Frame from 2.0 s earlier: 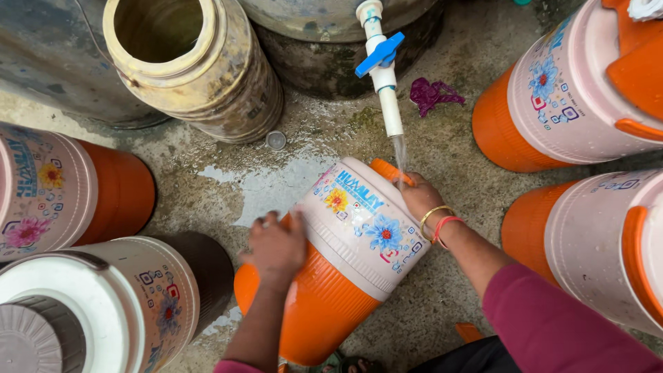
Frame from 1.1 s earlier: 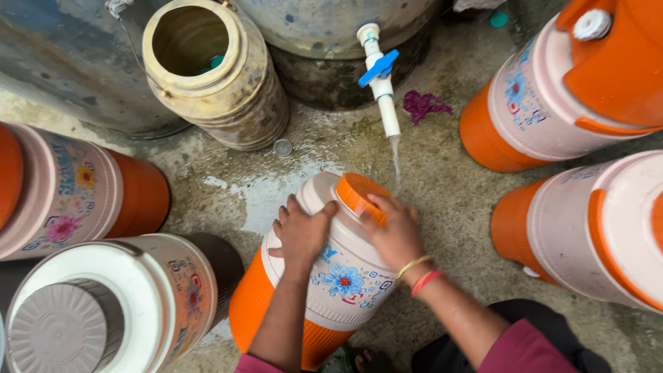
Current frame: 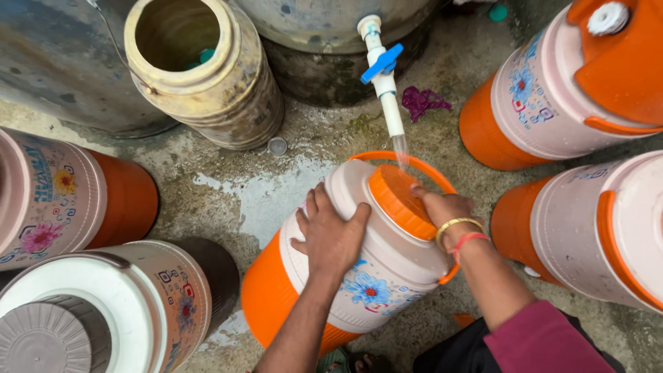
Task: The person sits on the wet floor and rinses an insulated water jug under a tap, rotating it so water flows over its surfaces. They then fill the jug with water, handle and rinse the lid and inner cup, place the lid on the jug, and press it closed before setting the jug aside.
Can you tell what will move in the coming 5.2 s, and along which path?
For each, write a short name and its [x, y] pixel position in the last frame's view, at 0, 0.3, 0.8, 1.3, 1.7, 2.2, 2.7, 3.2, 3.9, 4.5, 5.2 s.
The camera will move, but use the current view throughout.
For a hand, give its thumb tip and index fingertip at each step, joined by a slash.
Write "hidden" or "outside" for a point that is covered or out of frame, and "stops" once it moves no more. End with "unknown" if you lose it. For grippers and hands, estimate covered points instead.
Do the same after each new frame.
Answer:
orange and pale pink insulated water jug: [347, 259] [362, 248] [352, 262] [410, 224] [419, 218] [423, 216] [424, 218] [417, 221] [398, 223] [396, 206] [394, 205]
orange ribbed screw lid with white underside: [403, 201] [409, 190] [372, 218] [422, 215] [435, 207] [431, 202] [433, 205] [425, 211] [405, 214] [408, 195] [406, 194]
left hand: [368, 209]/[318, 183] [372, 208]/[321, 181] [337, 240]/[280, 228] [365, 214]/[326, 209] [384, 226]/[339, 215] [383, 235]/[377, 187] [382, 239]/[372, 189] [373, 246]/[361, 190] [354, 237]/[331, 220] [347, 230]/[333, 182] [348, 235]/[342, 189]
right hand: [413, 184]/[452, 202] [422, 177]/[445, 176] [365, 193]/[392, 172] [397, 199]/[443, 161] [391, 192]/[444, 144] [395, 247]/[425, 161] [388, 221]/[456, 161] [402, 263]/[422, 159] [401, 202]/[449, 160] [354, 238]/[407, 158] [354, 238]/[382, 149]

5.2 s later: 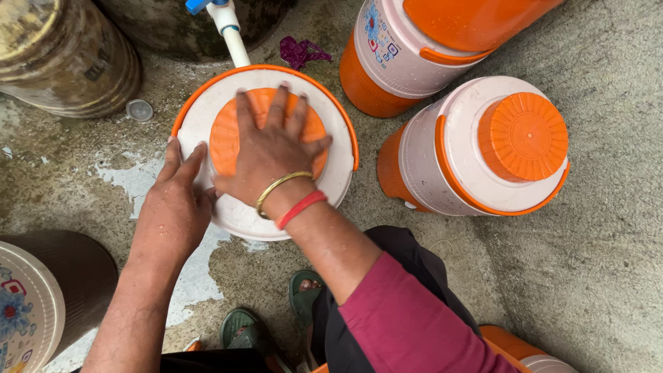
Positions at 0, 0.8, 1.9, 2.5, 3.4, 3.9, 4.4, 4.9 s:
orange and pale pink insulated water jug: [264, 155] [268, 156] [270, 155] [279, 155] [284, 154] [285, 153] [269, 156] [267, 156]
orange ribbed screw lid with white underside: [268, 140] [269, 143] [272, 141] [283, 138] [289, 140] [288, 140] [271, 142] [270, 143]
left hand: [217, 193]/[202, 144] [225, 191]/[205, 144] [227, 190]/[206, 143] [236, 190]/[215, 141] [242, 188]/[221, 140] [239, 186]/[229, 140] [226, 192]/[215, 152] [222, 192]/[212, 150]
right hand: [218, 193]/[234, 93] [242, 202]/[238, 90] [270, 202]/[236, 95] [265, 203]/[241, 101] [264, 195]/[275, 89] [272, 200]/[287, 86] [264, 211]/[255, 93] [247, 208]/[237, 99]

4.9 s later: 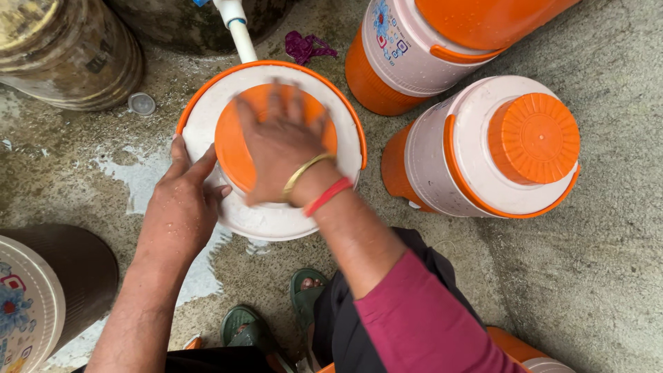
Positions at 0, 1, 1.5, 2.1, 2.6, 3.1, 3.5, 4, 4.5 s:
orange and pale pink insulated water jug: [271, 153] [269, 155] [266, 158] [259, 161] [256, 163] [256, 165] [253, 165] [205, 194] [205, 194]
orange ribbed screw lid with white underside: [276, 140] [285, 137] [299, 138] [304, 136] [310, 133] [311, 133] [293, 133] [265, 86] [251, 84]
left hand: [226, 189]/[216, 146] [232, 182]/[228, 142] [250, 181]/[243, 139] [257, 182]/[250, 136] [260, 181]/[253, 135] [256, 178]/[253, 133] [255, 184]/[249, 136] [161, 107]/[216, 103] [178, 109]/[206, 94]
right hand: [251, 206]/[243, 95] [226, 187]/[277, 91] [251, 176]/[303, 83] [302, 193]/[278, 102] [281, 175]/[300, 77] [273, 170]/[320, 72] [310, 195]/[262, 75] [323, 40]/[268, 29] [247, 108]/[289, 19]

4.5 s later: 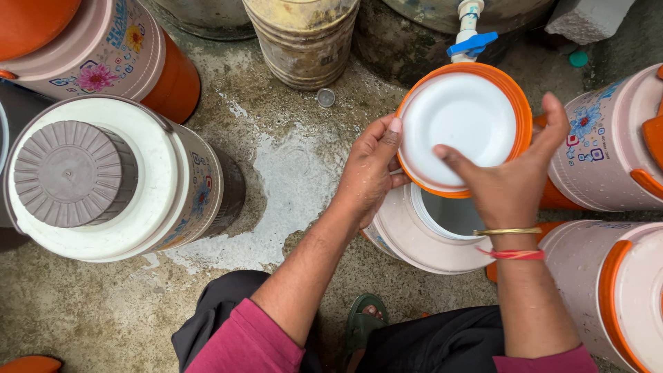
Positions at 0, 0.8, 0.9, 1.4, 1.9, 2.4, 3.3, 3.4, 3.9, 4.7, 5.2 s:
orange and pale pink insulated water jug: [435, 207] [435, 207] [435, 207] [435, 207] [445, 192] [418, 184] [305, 143] [306, 147] [305, 161] [310, 167] [310, 167]
orange ribbed screw lid with white underside: [463, 130] [428, 95] [431, 91] [463, 96] [613, 133] [579, 161] [434, 182] [433, 179] [432, 177] [414, 169] [408, 180]
left hand: [394, 122]/[410, 118] [370, 106]/[379, 96] [366, 106]/[375, 92] [374, 108]/[389, 81] [452, 229]/[443, 170] [394, 213]/[396, 214] [319, 179]/[305, 170] [312, 187]/[306, 180] [356, 185]/[339, 172] [377, 277]/[369, 263] [372, 273]/[359, 256]
right hand: [447, 146]/[543, 99] [382, 167]/[400, 116] [430, 138]/[456, 93] [469, 128]/[559, 70] [646, 150]/[642, 143] [596, 170]/[605, 170] [451, 181]/[450, 166] [451, 179]/[454, 159] [450, 173]/[456, 151] [431, 152]/[440, 137] [425, 162]/[431, 155]

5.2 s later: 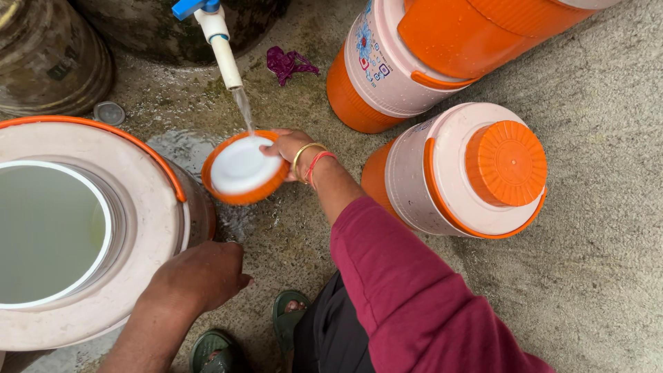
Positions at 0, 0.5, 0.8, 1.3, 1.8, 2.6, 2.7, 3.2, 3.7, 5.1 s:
orange and pale pink insulated water jug: [88, 230] [88, 230] [88, 230] [88, 230] [88, 230] [88, 230] [88, 230] [81, 222] [221, 271] [248, 238]
orange ribbed screw lid with white underside: [246, 167] [241, 147] [270, 161] [269, 52] [223, 72] outside outside outside outside outside
left hand: [249, 283]/[231, 272] [246, 281]/[226, 273] [248, 274]/[233, 261] [240, 221]/[222, 219] [139, 127]/[159, 127] outside outside outside [192, 188]/[155, 165] [254, 228]/[184, 153]
right hand: [253, 140]/[261, 128] [250, 135]/[257, 132] [275, 143]/[280, 141] [313, 79]/[299, 47] [252, 93]/[259, 72] [186, 167]/[178, 121] [176, 190]/[161, 137] [145, 254]/[163, 230] [222, 189]/[255, 186] [284, 137]/[298, 146]

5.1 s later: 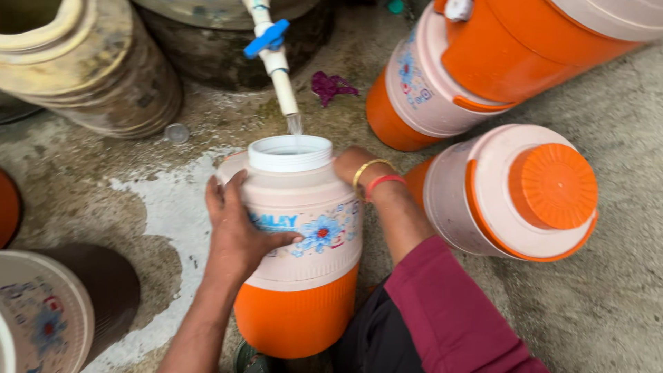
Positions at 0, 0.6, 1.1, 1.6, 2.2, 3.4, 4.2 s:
orange and pale pink insulated water jug: [295, 249] [290, 247] [296, 246] [295, 241] [307, 244] [303, 217] [299, 217]
left hand: [301, 239]/[242, 170] [287, 245]/[234, 179] [299, 242]/[248, 177] [312, 222]/[259, 173] [322, 235]/[283, 175] [324, 213]/[230, 183] [315, 210]/[224, 181]
right hand: [327, 155]/[339, 164] [325, 164]/[326, 169] [332, 156]/[332, 159] [341, 146]/[353, 137] [354, 149]/[355, 161] [355, 122]/[346, 122] [348, 119]/[343, 120]

